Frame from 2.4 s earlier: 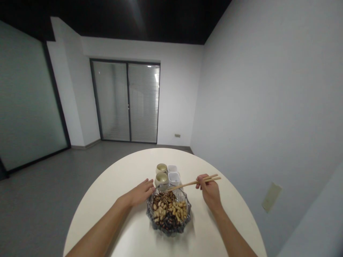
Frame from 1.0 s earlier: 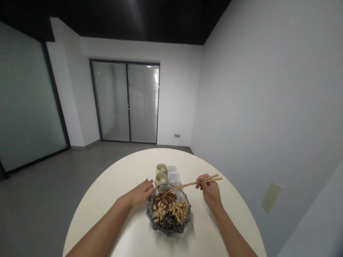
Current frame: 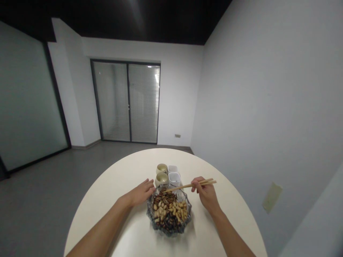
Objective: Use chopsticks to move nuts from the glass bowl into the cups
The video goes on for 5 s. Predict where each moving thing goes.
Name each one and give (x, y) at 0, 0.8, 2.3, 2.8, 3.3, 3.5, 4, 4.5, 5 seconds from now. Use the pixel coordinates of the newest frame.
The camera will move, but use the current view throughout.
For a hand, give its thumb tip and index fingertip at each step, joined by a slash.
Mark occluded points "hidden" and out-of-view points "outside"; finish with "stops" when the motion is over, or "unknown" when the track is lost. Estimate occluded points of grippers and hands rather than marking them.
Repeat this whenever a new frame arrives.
right hand: (193, 179)/(191, 185) (192, 179)/(191, 186) (191, 180)/(191, 187) (192, 180)/(190, 191) (196, 178)/(192, 189) (197, 178)/(192, 188) (193, 180)/(188, 188) (190, 181)/(193, 193) (196, 177)/(193, 185)

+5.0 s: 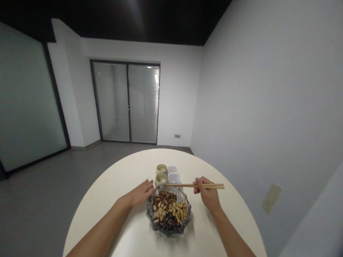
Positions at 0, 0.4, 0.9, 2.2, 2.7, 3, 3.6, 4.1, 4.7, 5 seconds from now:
small brown nut: (165, 185) (169, 175) (169, 178) (172, 176) (174, 177) (173, 178) (173, 179) (173, 180) hidden hidden
right hand: (196, 177)/(193, 186) (203, 175)/(198, 180) (203, 175)/(197, 181) (204, 173)/(199, 180) (202, 173)/(197, 180) (201, 173)/(197, 180) (201, 173)/(197, 181) (200, 173)/(196, 181) (203, 174)/(198, 182) (201, 176)/(196, 186)

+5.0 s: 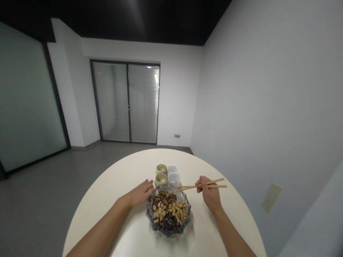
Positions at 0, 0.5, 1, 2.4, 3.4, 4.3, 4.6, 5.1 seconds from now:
pair of wooden chopsticks: (196, 186) (200, 189) (193, 188) (190, 191) (192, 188) (193, 185) stops
right hand: (201, 176)/(196, 186) (202, 176)/(199, 189) (195, 178)/(191, 188) (190, 182)/(187, 191) (192, 180)/(188, 188) (197, 177)/(191, 184) (200, 175)/(194, 183) (200, 175)/(194, 182)

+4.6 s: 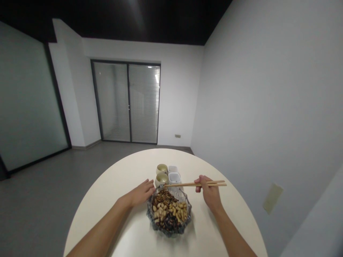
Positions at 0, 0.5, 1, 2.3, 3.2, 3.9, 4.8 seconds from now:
small brown nut: (164, 186) (166, 185) (168, 181) (174, 177) (175, 177) hidden hidden
right hand: (200, 175)/(194, 182) (200, 175)/(195, 182) (202, 174)/(196, 180) (203, 172)/(198, 178) (202, 172)/(197, 178) (202, 175)/(196, 185) (194, 178)/(190, 189)

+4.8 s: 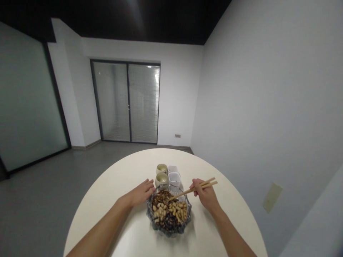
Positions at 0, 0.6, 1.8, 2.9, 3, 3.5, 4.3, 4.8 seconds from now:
pair of wooden chopsticks: (193, 190) (194, 186) (199, 182) (200, 180) (200, 180) (200, 180) (199, 180) (200, 186)
small brown nut: hidden (169, 194) (172, 181) (174, 178) (174, 178) (174, 178) hidden hidden
right hand: (193, 179)/(190, 189) (196, 177)/(192, 186) (203, 174)/(196, 181) (202, 173)/(197, 178) (202, 173)/(197, 178) (202, 173)/(197, 178) (202, 173)/(196, 178) (208, 174)/(199, 184)

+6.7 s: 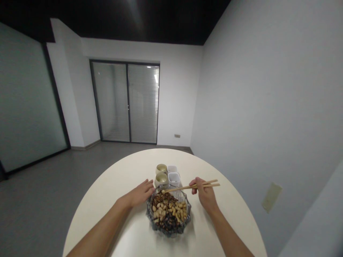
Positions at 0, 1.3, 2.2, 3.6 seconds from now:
pair of wooden chopsticks: (191, 187) (190, 188) (189, 188) (196, 179)
right hand: (197, 177)/(189, 186) (193, 179)/(187, 187) (192, 179)/(187, 187) (199, 175)/(193, 178)

